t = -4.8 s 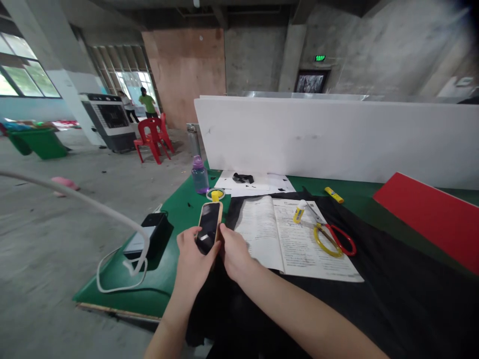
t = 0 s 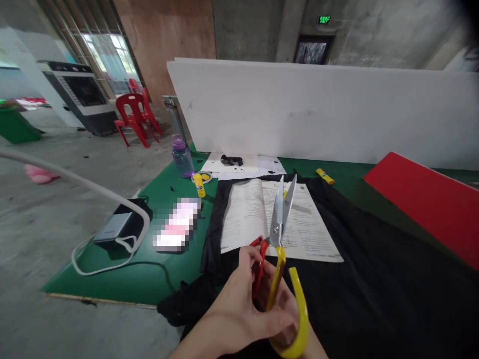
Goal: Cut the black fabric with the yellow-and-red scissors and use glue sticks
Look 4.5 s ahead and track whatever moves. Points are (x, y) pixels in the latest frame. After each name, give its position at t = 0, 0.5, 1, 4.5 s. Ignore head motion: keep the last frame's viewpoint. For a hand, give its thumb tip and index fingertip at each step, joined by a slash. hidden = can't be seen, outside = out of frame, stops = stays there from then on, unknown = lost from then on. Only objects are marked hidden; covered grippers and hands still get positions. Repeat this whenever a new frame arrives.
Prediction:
yellow-and-red scissors: (275, 249) (269, 257) (268, 257) (226, 279)
left hand: (292, 320)/(267, 270) (272, 306)/(256, 273) (271, 293)/(261, 252) (225, 286)/(210, 293)

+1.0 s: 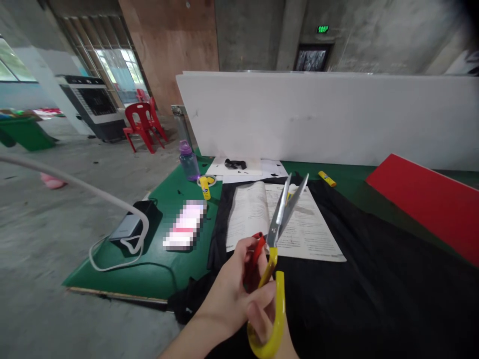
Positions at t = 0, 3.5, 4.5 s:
yellow-and-red scissors: (271, 249) (233, 271) (245, 272)
left hand: (275, 283)/(265, 247) (231, 279)/(218, 285) (240, 294)/(231, 276)
right hand: (243, 306)/(253, 256) (283, 315)/(273, 310) (280, 315)/(273, 315)

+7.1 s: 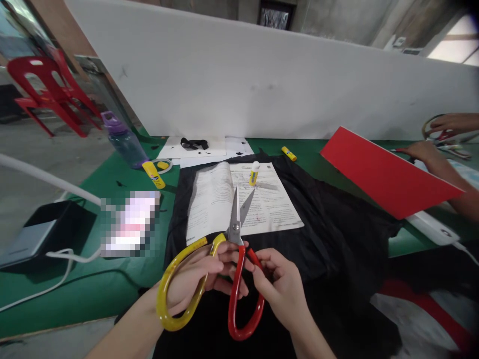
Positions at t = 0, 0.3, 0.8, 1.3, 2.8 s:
yellow-and-red scissors: (228, 247) (216, 237) (204, 253) (196, 271) (221, 259)
left hand: (228, 265)/(245, 255) (210, 247)/(230, 253) (188, 270)/(210, 243) (186, 286)/(211, 261) (218, 269)/(221, 256)
right hand: (252, 269)/(249, 266) (254, 276)/(249, 267) (256, 288)/(248, 290) (257, 289)/(248, 289) (254, 294)/(246, 296)

